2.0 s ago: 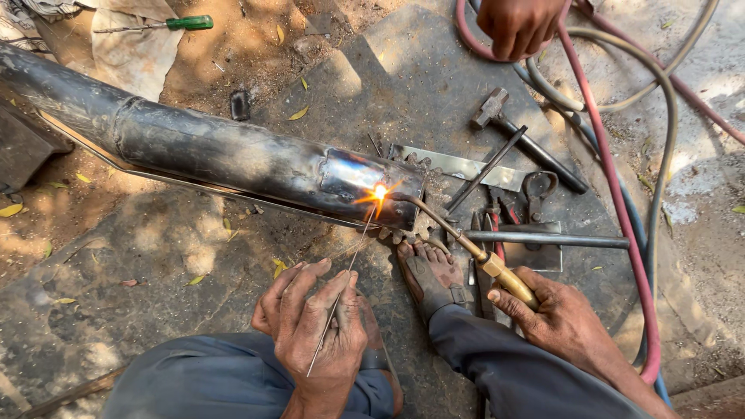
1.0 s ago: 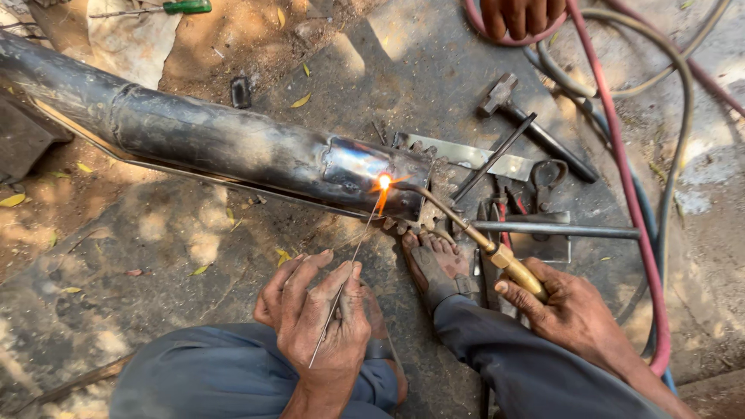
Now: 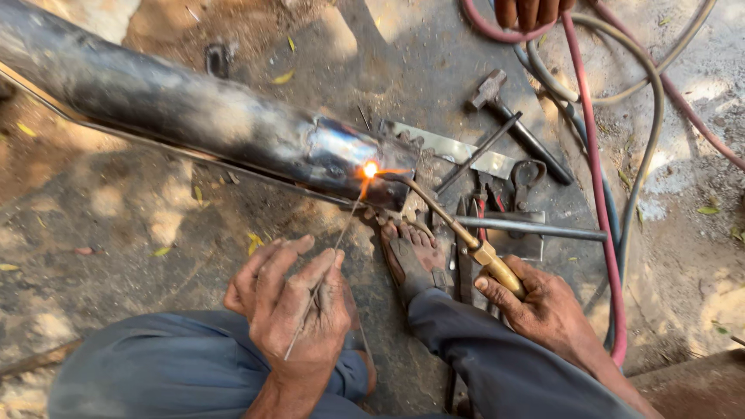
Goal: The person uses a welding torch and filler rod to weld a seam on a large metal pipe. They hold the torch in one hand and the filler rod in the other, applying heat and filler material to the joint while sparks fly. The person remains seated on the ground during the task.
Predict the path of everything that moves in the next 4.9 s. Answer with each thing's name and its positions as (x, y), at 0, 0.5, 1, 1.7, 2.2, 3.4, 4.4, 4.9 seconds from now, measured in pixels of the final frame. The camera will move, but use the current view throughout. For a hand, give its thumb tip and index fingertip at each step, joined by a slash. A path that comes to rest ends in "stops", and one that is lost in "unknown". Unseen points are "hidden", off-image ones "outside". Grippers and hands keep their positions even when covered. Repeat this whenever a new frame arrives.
right hand: (479, 281)/(491, 283) (483, 282)/(495, 290) (481, 282)/(499, 292) (480, 283)/(494, 291) (484, 283)/(501, 293) (484, 283)/(501, 291) (487, 284)/(505, 294) (488, 285)/(506, 296)

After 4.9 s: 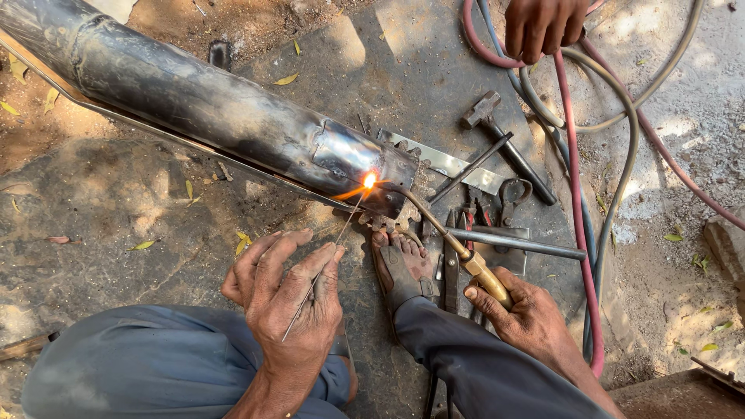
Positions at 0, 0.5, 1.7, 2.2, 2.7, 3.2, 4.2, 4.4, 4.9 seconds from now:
brass gas welding torch: (475, 264) (475, 264) (480, 264) (478, 261) (479, 261) (507, 264) (477, 254) stops
thin metal filler rod: (324, 265) (325, 265) (325, 266) (326, 262) (326, 259) (325, 257) (299, 218) stops
left hand: (340, 264)/(332, 253) (342, 264)/(333, 252) (343, 261)/(333, 249) (341, 260)/(333, 247) (343, 259)/(334, 245) (347, 249)/(331, 239) (282, 235)/(273, 221) stops
right hand: (469, 294)/(485, 306) (470, 295)/(478, 300) (472, 292)/(488, 303) (474, 291)/(491, 300) (475, 290)/(489, 298) (493, 286)/(497, 284) (462, 270)/(473, 269) stops

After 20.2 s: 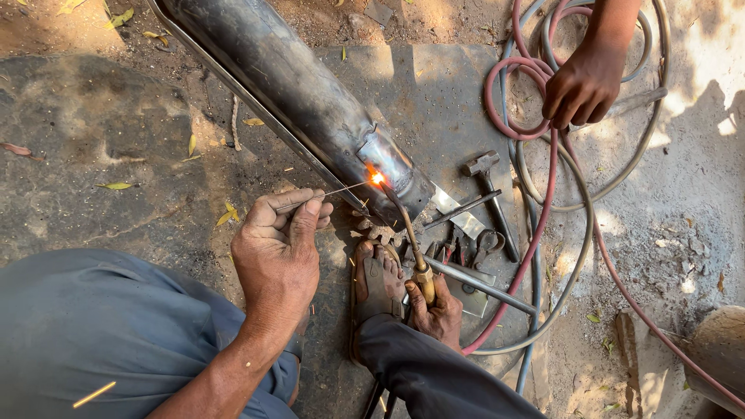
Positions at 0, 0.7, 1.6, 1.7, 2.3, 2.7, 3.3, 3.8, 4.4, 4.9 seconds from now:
brass gas welding torch: (423, 275) (422, 274) (421, 274) (423, 274) (453, 285) (438, 262) (414, 274) (420, 273) stops
thin metal filler rod: (321, 196) (323, 197) (307, 185) (303, 184) (284, 201) (339, 176) (347, 202) (314, 196) (308, 196) (304, 193)
left hand: (316, 204)/(310, 197) (317, 206)/(312, 199) (306, 196)/(292, 190) (296, 193)/(277, 183) (256, 227)/(245, 219) (323, 195)/(320, 184) (316, 191)/(302, 180) (291, 216)/(283, 210) (288, 213)/(281, 209) (281, 215)/(276, 212)
right hand: (409, 284)/(419, 276) (410, 283)/(419, 276) (410, 285)/(419, 276) (410, 285)/(421, 277) (426, 300)/(437, 285) (418, 286)/(421, 283) (406, 292)/(411, 286) (408, 284)/(417, 277) stops

